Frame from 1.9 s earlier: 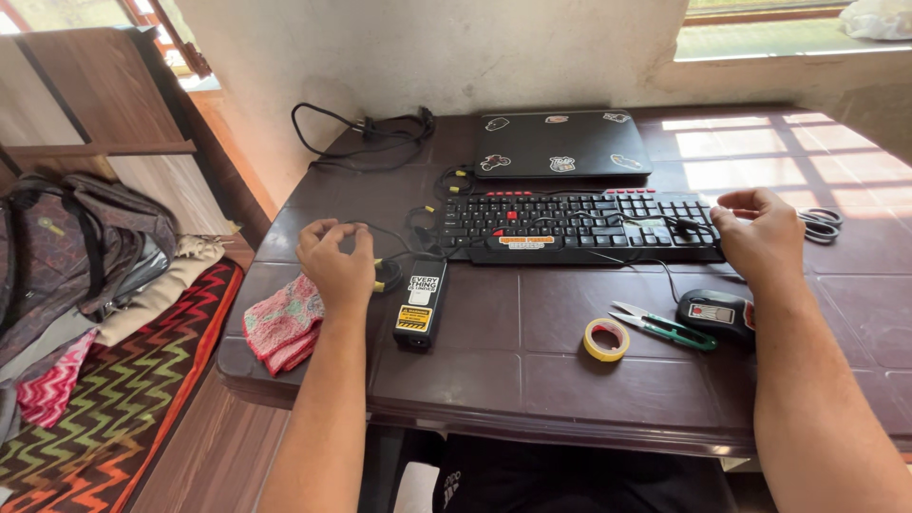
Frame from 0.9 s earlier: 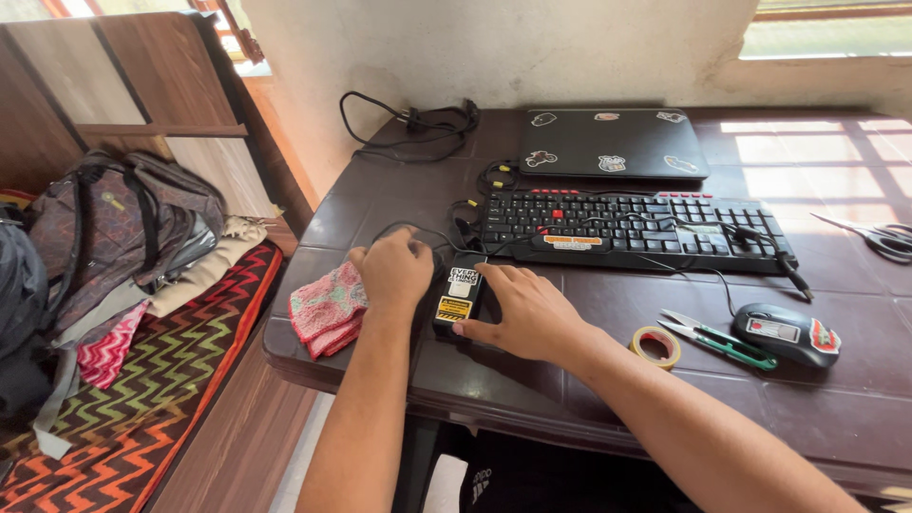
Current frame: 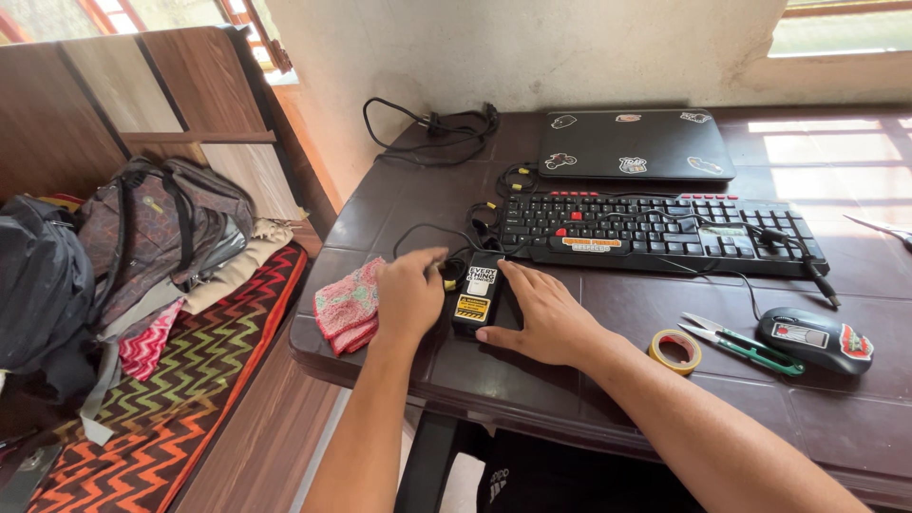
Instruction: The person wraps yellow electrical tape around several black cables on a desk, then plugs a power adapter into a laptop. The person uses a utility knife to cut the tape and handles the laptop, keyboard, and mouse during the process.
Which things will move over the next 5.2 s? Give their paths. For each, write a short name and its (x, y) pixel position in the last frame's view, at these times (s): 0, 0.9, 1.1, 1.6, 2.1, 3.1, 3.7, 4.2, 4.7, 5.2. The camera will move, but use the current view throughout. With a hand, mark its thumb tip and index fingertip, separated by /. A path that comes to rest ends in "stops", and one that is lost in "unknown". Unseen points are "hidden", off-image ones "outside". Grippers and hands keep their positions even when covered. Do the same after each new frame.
black power adapter brick with stickers: (477, 294) (479, 293) (477, 294) (479, 291) (479, 288) (460, 263) (444, 212) (453, 193) stops
thin black charger cable with barrel plug: (667, 218) (667, 219) (664, 216) (664, 216) (664, 216) (628, 188) (635, 147) (636, 110) (624, 146) (619, 161)
left hand: (434, 266)/(444, 252) (438, 281)/(435, 254) (404, 278)/(402, 253) (405, 266)/(400, 254) (491, 305)/(452, 261) (476, 281)/(442, 248) (462, 220)/(428, 191) (466, 196)/(444, 171) (466, 197)/(448, 176) (448, 171)/(446, 199)
right hand: (482, 337)/(507, 259) (482, 340)/(510, 260) (480, 339)/(510, 256) (493, 298)/(526, 237) (522, 283)/(528, 229) (648, 180)/(665, 180) (701, 138)/(719, 137) (700, 88)/(706, 83) (662, 129)/(664, 125) (652, 161)/(638, 143)

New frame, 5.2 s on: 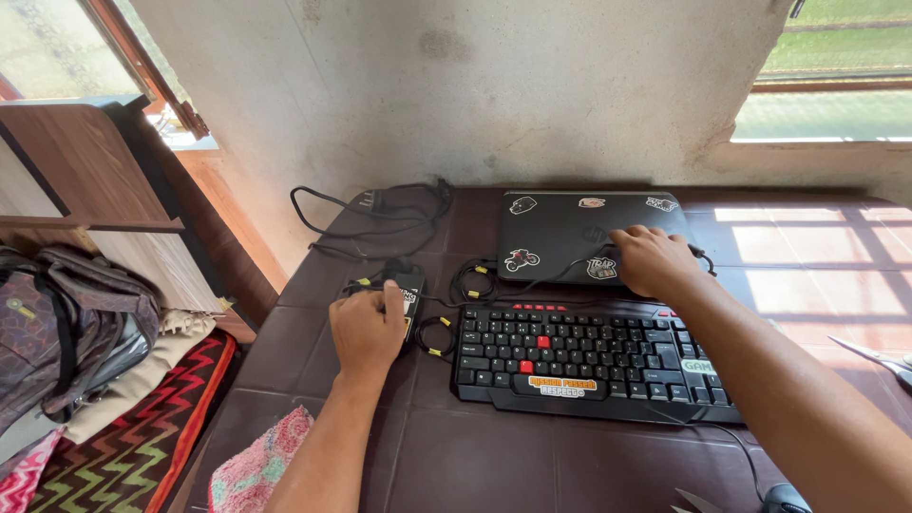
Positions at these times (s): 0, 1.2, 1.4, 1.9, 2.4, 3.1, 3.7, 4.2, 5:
thick black power cord with three-pin plug: (375, 217) (375, 217) (375, 217) (364, 224) (328, 186) (167, 160) (281, 412) (305, 435) (321, 437)
left hand: (394, 285)/(393, 317) (390, 290)/(380, 273) (388, 290)/(377, 273) (388, 290)/(377, 274) (352, 280)/(317, 258) (16, 389)/outside (166, 442)/(155, 383) (309, 428)/(267, 381) (345, 390)/(314, 350)
right hand: (634, 260)/(616, 234) (374, 273)/(377, 196) (374, 263)/(386, 189) (375, 250)/(385, 224) (353, 208)/(358, 189) (240, 233)/(258, 222) (295, 486)/(292, 441) outside/(325, 429) (367, 468)/(382, 403)

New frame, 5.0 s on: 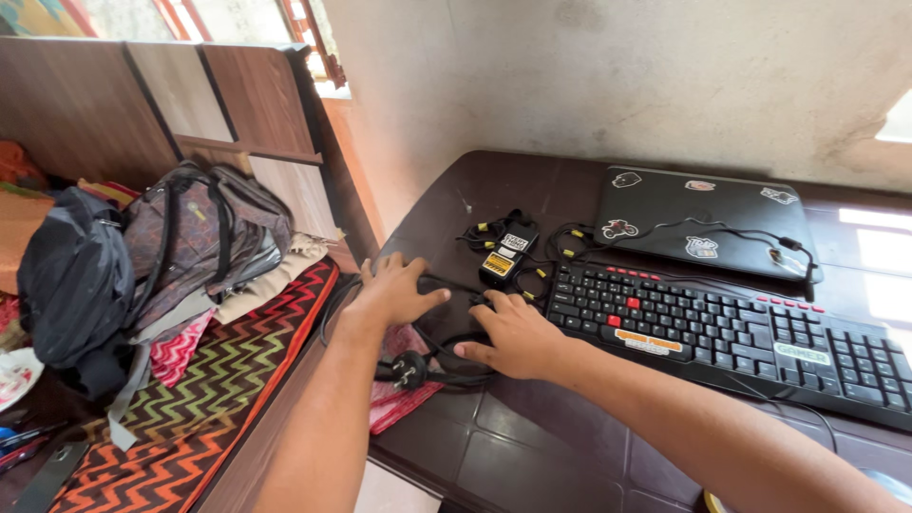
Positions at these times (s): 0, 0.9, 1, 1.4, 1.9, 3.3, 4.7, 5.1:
black power adapter brick with stickers: (507, 254) (504, 243) (503, 242) (497, 209) (491, 183) stops
thin black charger cable with barrel plug: (690, 221) (649, 230) (652, 223) (652, 209) (638, 182) (668, 161) (645, 165) (638, 157)
left hand: (445, 297)/(421, 264) (507, 268)/(500, 222) (512, 260)/(498, 218) (510, 219)/(491, 189) (502, 189)/(486, 166) (459, 160)/(456, 164) (470, 151)/(460, 156) (482, 131)/(472, 135)
right hand: (461, 353)/(475, 311) (673, 252)/(661, 217) (679, 246)/(674, 209) (693, 203)/(694, 199) (720, 167)/(734, 170) (759, 151)/(765, 154) (788, 169)/(787, 168) (797, 168)/(797, 163)

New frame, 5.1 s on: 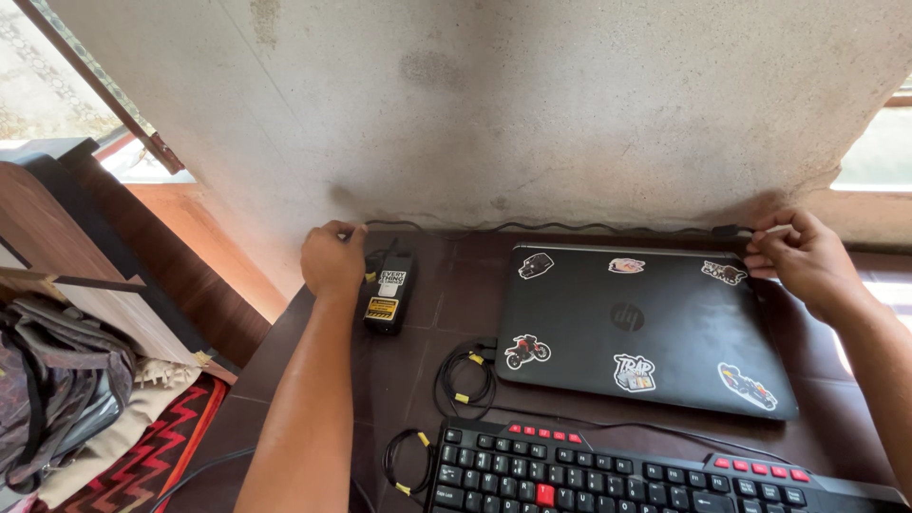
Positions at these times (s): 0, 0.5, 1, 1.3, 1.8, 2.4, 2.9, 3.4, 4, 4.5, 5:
black power adapter brick with stickers: (388, 294) (388, 294) (388, 294) (388, 294) (388, 294) (388, 294) (385, 296) (382, 285) (389, 269) (368, 272) (353, 260)
thin black charger cable with barrel plug: (570, 227) (595, 230) (612, 222) (613, 225) (611, 239) (635, 206) (652, 213) (633, 203) (601, 209) (602, 220) (601, 211)
black HP laptop with stickers: (630, 321) (630, 321) (630, 321) (634, 311) (637, 337) (624, 342) stops
left hand: (362, 227)/(351, 232) (476, 253)/(465, 240) (536, 266)/(528, 236) (532, 266)/(526, 233) (531, 274)/(524, 252) (484, 234)/(497, 222) (428, 244)/(407, 213) (380, 249)/(367, 230) (415, 252)/(396, 236) (361, 294)/(376, 259) (348, 282)/(351, 250)
right hand: (761, 237)/(759, 229) (754, 246)/(749, 230) (758, 248)/(750, 229) (761, 245)/(756, 219) (755, 257)/(751, 232) (804, 211)/(800, 200) (860, 216)/(841, 208) (784, 223)/(776, 208) (747, 235)/(741, 221) (752, 234)/(747, 224) (785, 229)/(777, 216)

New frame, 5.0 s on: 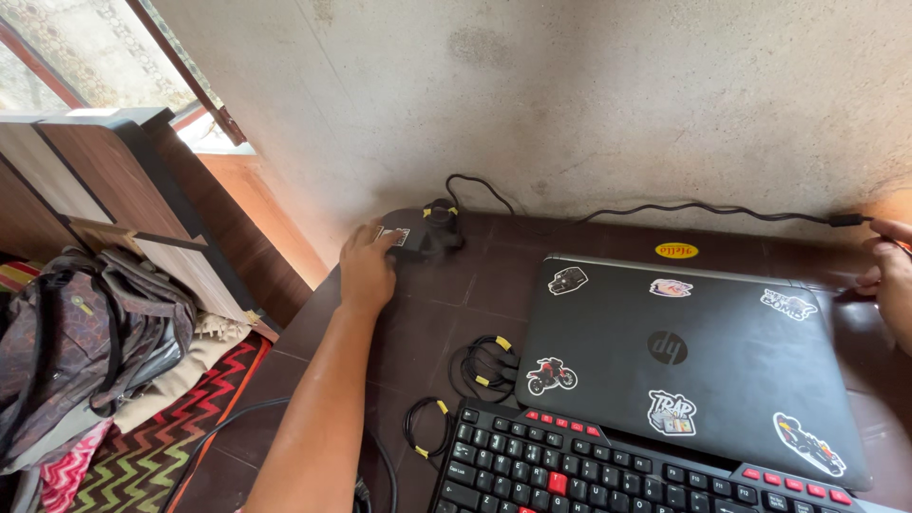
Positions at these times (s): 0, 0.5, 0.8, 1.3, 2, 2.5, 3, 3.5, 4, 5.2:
thin black charger cable with barrel plug: (663, 208) (661, 211) (663, 213) (659, 207) (691, 219) (702, 213) (703, 210) (797, 229) outside outside
black HP laptop with stickers: (670, 351) (670, 351) (670, 351) (670, 351) (674, 352) (652, 342) (651, 345) (643, 329) (650, 318) (622, 347)
left hand: (392, 262)/(397, 231) (426, 259)/(363, 226) (428, 259)/(373, 224) (473, 239)/(459, 210) (748, 278)/(736, 257) (780, 279)/(737, 266) (790, 257)/(740, 272) (771, 229)/(728, 248) (784, 191)/(746, 231) (758, 146)/(724, 200)
right hand: (885, 244)/(877, 228) (885, 240)/(877, 224) (882, 243)/(876, 229) (888, 246)/(889, 231) outside/(878, 222) (865, 257)/(844, 238) (866, 247)/(845, 236) (900, 239)/(875, 224) outside outside

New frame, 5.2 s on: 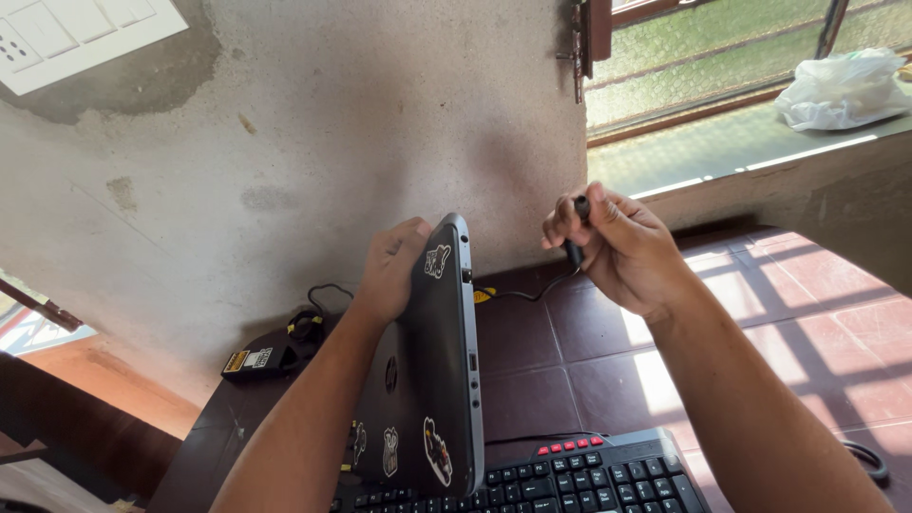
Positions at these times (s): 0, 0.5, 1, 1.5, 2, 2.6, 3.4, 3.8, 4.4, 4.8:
thin black charger cable with barrel plug: (569, 265) (563, 255) (582, 268) (563, 295) (568, 298) (575, 288) (508, 250) (509, 258) (534, 264) (555, 257)
black HP laptop with stickers: (410, 373) (407, 378) (408, 381) (408, 383) (412, 383) (412, 384) (414, 386) (418, 387) (433, 386) (435, 384)
left hand: (424, 227)/(428, 260) (424, 232)/(426, 267) (425, 236)/(432, 271) (427, 238)/(434, 269) (432, 238)/(439, 273) (435, 242)/(441, 274) (441, 243)/(445, 271) (450, 245)/(456, 272) (473, 249)/(462, 276) (475, 247)/(464, 278)
right hand: (604, 188)/(582, 228) (591, 201)/(563, 185) (612, 189)/(594, 207) (541, 248)/(514, 239) (529, 235)/(523, 226) (558, 205)/(530, 210) (517, 255)/(497, 240) (534, 265)/(503, 251) (535, 276)/(513, 256) (563, 268)/(550, 248)

